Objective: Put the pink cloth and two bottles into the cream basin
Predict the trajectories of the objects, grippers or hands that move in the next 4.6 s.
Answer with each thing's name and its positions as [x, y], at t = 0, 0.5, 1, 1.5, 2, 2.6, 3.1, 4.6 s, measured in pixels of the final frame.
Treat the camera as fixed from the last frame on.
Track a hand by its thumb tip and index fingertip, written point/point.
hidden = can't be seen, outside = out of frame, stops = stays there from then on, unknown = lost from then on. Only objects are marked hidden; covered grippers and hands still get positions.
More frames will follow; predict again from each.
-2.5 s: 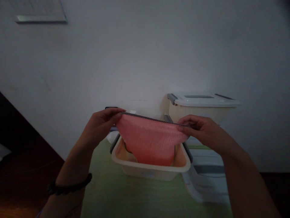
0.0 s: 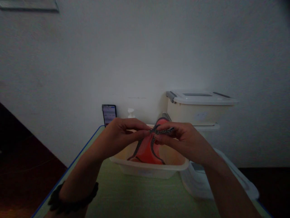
pink cloth with checkered trim: [148, 149] [147, 149] [149, 153] [145, 139] [144, 135] [147, 138] [148, 139] [149, 141]
left hand: [148, 135]/[153, 132] [149, 137]/[151, 135] [151, 148]/[154, 140] [141, 126]/[143, 122] [133, 117]/[132, 114] [133, 118]/[129, 115] [130, 122]/[128, 119] [136, 122]/[131, 122]
right hand: [155, 140]/[153, 138] [154, 145]/[148, 139] [152, 137]/[152, 143] [162, 130]/[162, 120] [170, 123]/[168, 128] [166, 127]/[169, 127] [168, 127]/[173, 129] [166, 128]/[166, 124]

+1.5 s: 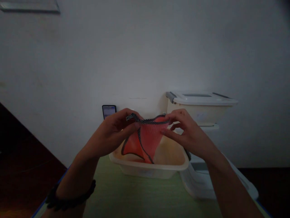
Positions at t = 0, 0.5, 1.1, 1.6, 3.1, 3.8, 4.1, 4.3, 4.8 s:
pink cloth with checkered trim: [145, 139] [144, 135] [147, 138] [148, 140] [149, 141] [152, 141] [150, 141] [151, 140] [150, 138]
left hand: [141, 126]/[143, 122] [134, 118]/[133, 114] [133, 118]/[130, 115] [130, 122]/[128, 119] [136, 122]/[131, 122] [137, 123]/[139, 123] [138, 123]/[137, 125] [137, 122]/[136, 124] [134, 118]/[137, 116]
right hand: [162, 131]/[162, 121] [170, 124]/[168, 129] [166, 127]/[169, 128] [167, 127]/[173, 129] [166, 128]/[166, 125] [167, 124]/[166, 123] [166, 127]/[164, 123] [168, 125]/[169, 124] [170, 124]/[171, 121]

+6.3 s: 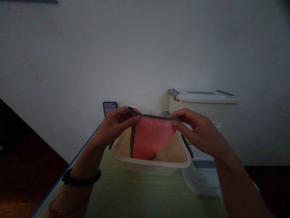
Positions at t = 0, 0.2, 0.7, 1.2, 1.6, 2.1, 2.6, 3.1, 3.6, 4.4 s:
pink cloth with checkered trim: [150, 136] [151, 142] [156, 145] [160, 146] [169, 142] [175, 137] [176, 133] [161, 130] [156, 128] [157, 128]
left hand: [141, 120]/[141, 116] [150, 127]/[151, 122] [156, 133]/[156, 128] [158, 136]/[155, 130] [158, 137]/[155, 134] [153, 145]/[149, 144] [147, 140]/[145, 141] [129, 120]/[126, 125] [126, 116]/[124, 115] [128, 117]/[128, 117]
right hand: [173, 123]/[169, 120] [169, 129]/[165, 120] [166, 130]/[162, 128] [164, 131]/[161, 126] [180, 119]/[176, 118] [196, 109]/[193, 108] [201, 107]/[198, 107] [193, 111]/[193, 119] [188, 123]/[182, 121] [186, 117]/[182, 117]

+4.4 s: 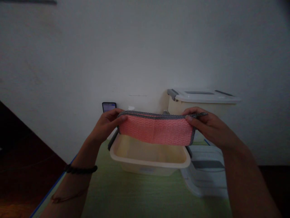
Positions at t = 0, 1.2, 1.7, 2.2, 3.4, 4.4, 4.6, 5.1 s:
pink cloth with checkered trim: [156, 128] [161, 139] [155, 129] [150, 122] [160, 133] [155, 136] [153, 135] [156, 134]
left hand: [127, 117]/[127, 117] [138, 140]/[137, 143] [130, 117]/[132, 114] [122, 113]/[121, 112] [142, 121]/[142, 113] [145, 130]/[145, 128] [147, 131]/[145, 131] [153, 129]/[154, 130]
right hand: [185, 117]/[181, 117] [182, 117]/[177, 118] [180, 117]/[179, 122] [179, 115]/[176, 115] [184, 131]/[181, 131] [167, 135]/[164, 131] [167, 135]/[163, 129] [166, 133]/[164, 130]

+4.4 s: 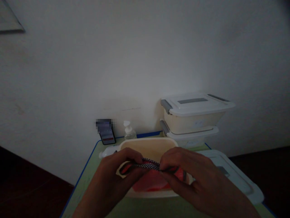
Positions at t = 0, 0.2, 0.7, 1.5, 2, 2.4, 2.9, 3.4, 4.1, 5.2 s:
pink cloth with checkered trim: [153, 178] [151, 178] [154, 181] [157, 179] [155, 173] [155, 170] [156, 171] [157, 167] [163, 155] [152, 157]
left hand: [143, 167]/[142, 166] [145, 170]/[142, 173] [150, 174]/[151, 178] [140, 179]/[137, 176] [132, 165]/[136, 166] [136, 159]/[136, 156] [135, 158]/[135, 153] [134, 155]/[137, 154] [149, 164]/[153, 157] [133, 144]/[123, 128]
right hand: [166, 174]/[163, 174] [166, 173]/[161, 172] [164, 174]/[162, 173] [185, 166]/[192, 172] [175, 164]/[168, 152] [172, 157]/[172, 160] [173, 159]/[172, 159] [173, 154]/[174, 154] [180, 135]/[178, 136] [165, 146]/[162, 137]

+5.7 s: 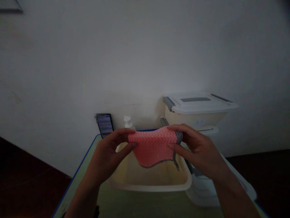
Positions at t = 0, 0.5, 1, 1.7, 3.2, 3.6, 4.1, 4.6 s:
pink cloth with checkered trim: [154, 147] [157, 158] [155, 172] [150, 171] [152, 158] [156, 156] [157, 160] [152, 157]
left hand: [136, 144]/[134, 134] [143, 152]/[146, 148] [152, 171]/[155, 151] [145, 163]/[144, 159] [119, 149]/[119, 147] [118, 147]/[117, 148] [119, 148]/[123, 140] [117, 146]/[123, 141]
right hand: [169, 145]/[166, 130] [164, 147]/[159, 133] [156, 165]/[158, 166] [156, 171]/[154, 159] [187, 149]/[190, 152] [189, 143]/[203, 151] [187, 139]/[197, 144] [183, 141]/[181, 143]

